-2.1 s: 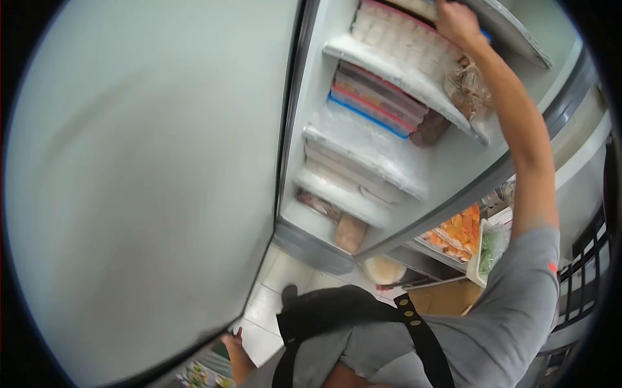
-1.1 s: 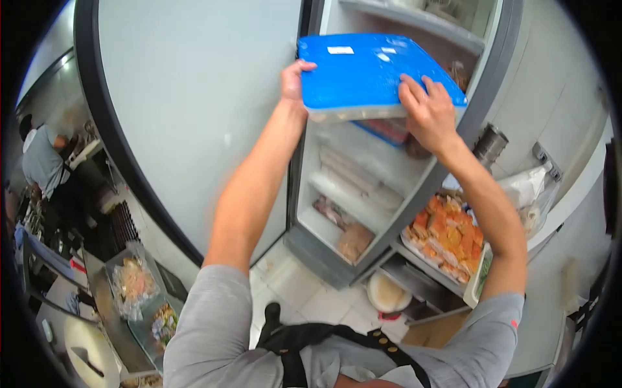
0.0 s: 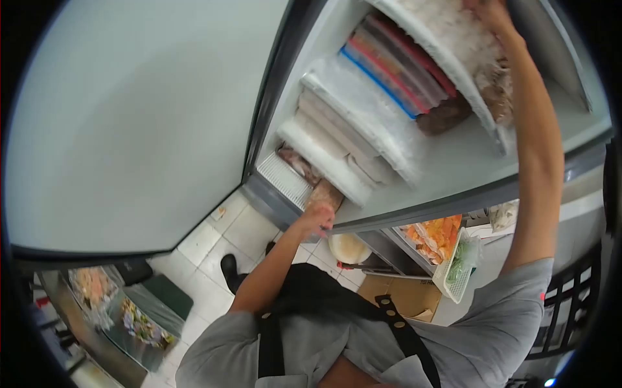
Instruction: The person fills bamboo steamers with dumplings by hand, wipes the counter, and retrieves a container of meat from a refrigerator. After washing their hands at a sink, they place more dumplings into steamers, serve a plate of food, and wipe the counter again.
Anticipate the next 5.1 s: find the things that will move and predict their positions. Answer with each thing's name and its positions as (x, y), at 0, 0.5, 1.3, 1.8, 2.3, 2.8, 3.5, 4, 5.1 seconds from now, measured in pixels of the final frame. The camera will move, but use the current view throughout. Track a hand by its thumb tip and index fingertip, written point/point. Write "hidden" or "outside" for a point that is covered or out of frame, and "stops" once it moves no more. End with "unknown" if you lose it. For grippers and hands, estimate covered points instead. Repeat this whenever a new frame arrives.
grey freezer door: (136, 126) (136, 126) (136, 126) (136, 126) (145, 52) (88, 141) hidden hidden hidden
clear square container of dumplings: (340, 134) (342, 134) (324, 148) (242, 230) (161, 280) (190, 379) outside outside hidden
clear plastic lid with white label: hidden hidden (326, 145) (242, 227) (157, 280) (190, 383) outside outside hidden
left hand: (333, 211)/(332, 209) (336, 119)/(325, 119) (312, 149)/(311, 138) (213, 262)/(203, 238) (164, 321)/(148, 306) outside outside outside unknown
right hand: (473, 4)/outside (380, 148)/(375, 148) (397, 148)/(397, 144) (381, 142)/(389, 138) (159, 214)/(156, 205) (47, 176)/(35, 160) (248, 361)/(242, 358) outside unknown

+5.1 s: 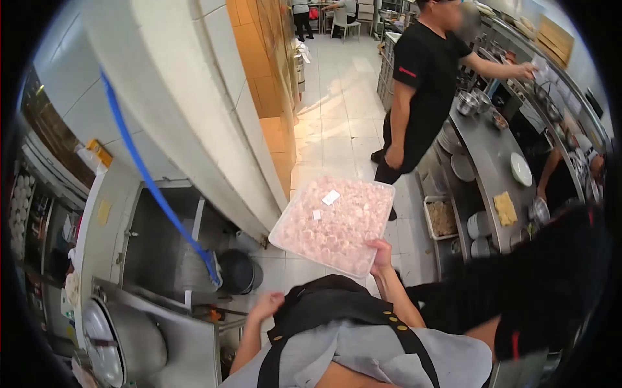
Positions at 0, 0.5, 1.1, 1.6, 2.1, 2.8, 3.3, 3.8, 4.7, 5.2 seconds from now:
clear square container of dumplings: (333, 224) (342, 107) (350, 55) (354, 26) (386, 23) (397, 34) stops
clear plastic lid with white label: (333, 222) (342, 106) (350, 55) (354, 26) (386, 23) (398, 34) (403, 37) stops
white plate with omelette: hidden hidden hidden (407, 30) (407, 30) (407, 30) (408, 32) (411, 33) (401, 17) (383, 16)
left hand: (282, 296)/(283, 294) (315, 49)/(313, 51) outside outside outside outside (401, 30)/(401, 31) (407, 31)/(408, 32) (394, 16)/(396, 16) (377, 16)/(376, 15)
right hand: (370, 240)/(360, 224) (366, 98)/(360, 97) (363, 44)/(362, 46) (363, 18)/(362, 19) (388, 17)/(388, 18) (398, 31)/(399, 34) (405, 35)/(406, 39) (403, 35)/(404, 38) (423, 41)/(425, 43) (409, 28)/(410, 28)

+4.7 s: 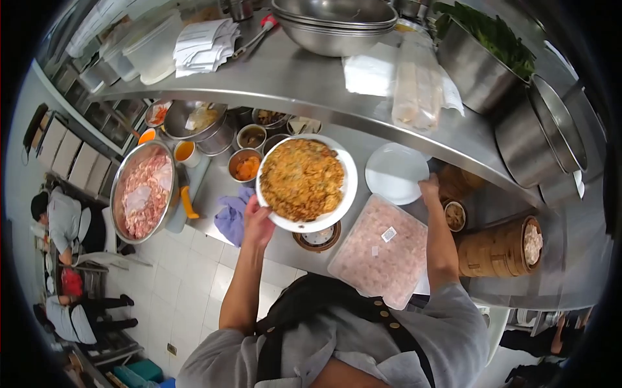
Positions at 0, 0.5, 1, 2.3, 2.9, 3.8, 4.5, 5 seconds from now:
white plate with omelette: (305, 181) (238, 258) (225, 273) (160, 277) hidden hidden hidden hidden
empty white oval plate: (397, 174) (357, 148) (461, 125) stops
purple cloth: (231, 217) (231, 217) (283, 162) hidden (266, 202) (437, 218) (487, 127) (438, 127)
bamboo steamer with dumplings: (317, 236) (317, 236) (317, 236) (317, 236) (317, 236) (317, 236) (416, 131) (414, 130)
left hand: (271, 202)/(269, 189) (230, 290)/(221, 283) (229, 300)/(222, 295) (168, 284)/(167, 289) (253, 200)/(260, 202) (440, 161)/(442, 157) (412, 128)/(410, 123) (453, 166)/(452, 161)
right hand: (419, 177)/(423, 172) (333, 153)/(337, 145) (280, 165)/(281, 160) (318, 171)/(320, 170) (284, 197)/(285, 195) (439, 216)/(441, 216) (478, 133)/(480, 133) (432, 136)/(431, 133)

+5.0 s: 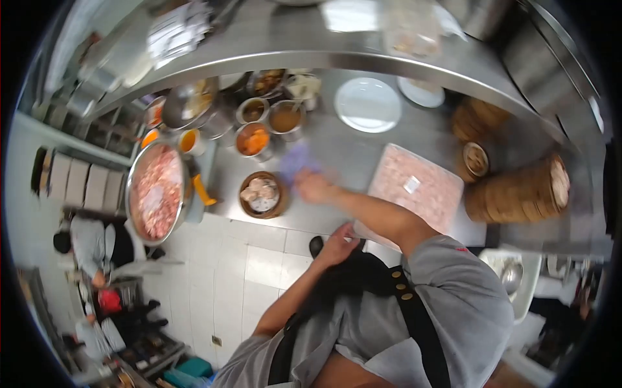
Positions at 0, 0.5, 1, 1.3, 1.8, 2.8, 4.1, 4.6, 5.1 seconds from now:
clear square container of dumplings: (412, 195) (406, 204) (349, 200) (356, 190) (355, 188) (377, 192) (378, 194) (382, 202) (382, 202)
clear plastic lid with white label: (412, 193) (407, 202) (349, 198) (357, 188) (355, 186) (376, 190) (380, 191) (379, 177) (183, 102)
purple cloth: (298, 165) (433, 134) (410, 109) (442, 208) (422, 182) (433, 217) (218, 179) stops
left hand: (355, 236)/(352, 222) (360, 208)/(354, 205) (298, 214)/(294, 213) (304, 207)/(303, 206) (304, 205)/(302, 201) (325, 201)/(322, 198) (350, 221)/(327, 196) (319, 198)/(318, 189) (163, 129)/(167, 123)
right hand: (303, 179)/(301, 173) (425, 133)/(427, 127) (415, 124)/(414, 119) (440, 210)/(455, 207) (435, 196)/(441, 189) (444, 215)/(445, 204) (415, 212)/(427, 209) (412, 195)/(416, 183) (424, 235)/(426, 231)

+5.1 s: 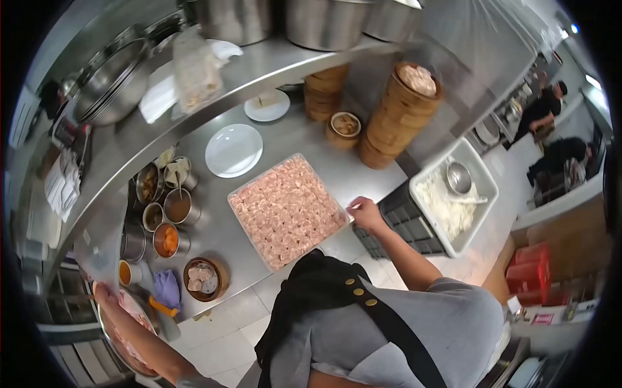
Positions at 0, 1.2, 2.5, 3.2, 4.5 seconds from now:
left hand: (100, 275)/(99, 267) (99, 288)/(90, 292) (284, 168)/(280, 169) stops
right hand: (343, 211)/(342, 207) (319, 182)/(322, 179) (306, 178)/(298, 168) (303, 171)/(293, 167) (305, 171)/(290, 169)

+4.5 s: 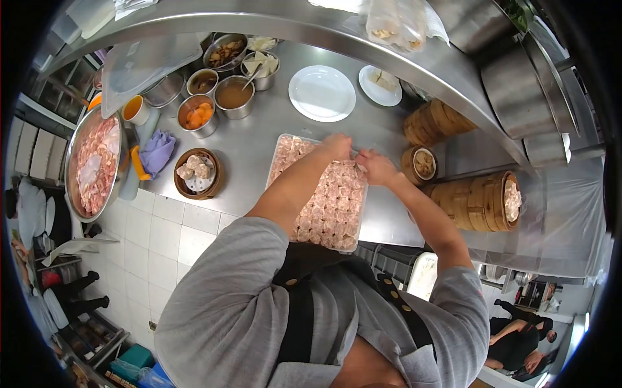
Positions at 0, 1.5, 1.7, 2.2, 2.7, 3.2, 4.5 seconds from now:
bamboo steamer with dumplings: (198, 174) (214, 181) (385, 223) (526, 209) (528, 216) (525, 215) (523, 212)
left hand: (350, 153)/(347, 149) (173, 192)/(170, 182) (213, 200)/(214, 192) (493, 190)/(489, 174) (523, 186)/(518, 180) (519, 190)/(512, 177) (207, 160)/(198, 156)
right hand: (365, 171)/(356, 157) (244, 179)/(249, 165) (422, 236)/(423, 229) (534, 220)/(527, 231) (533, 233)/(525, 213) (530, 232)/(521, 215) (318, 214)/(319, 207)

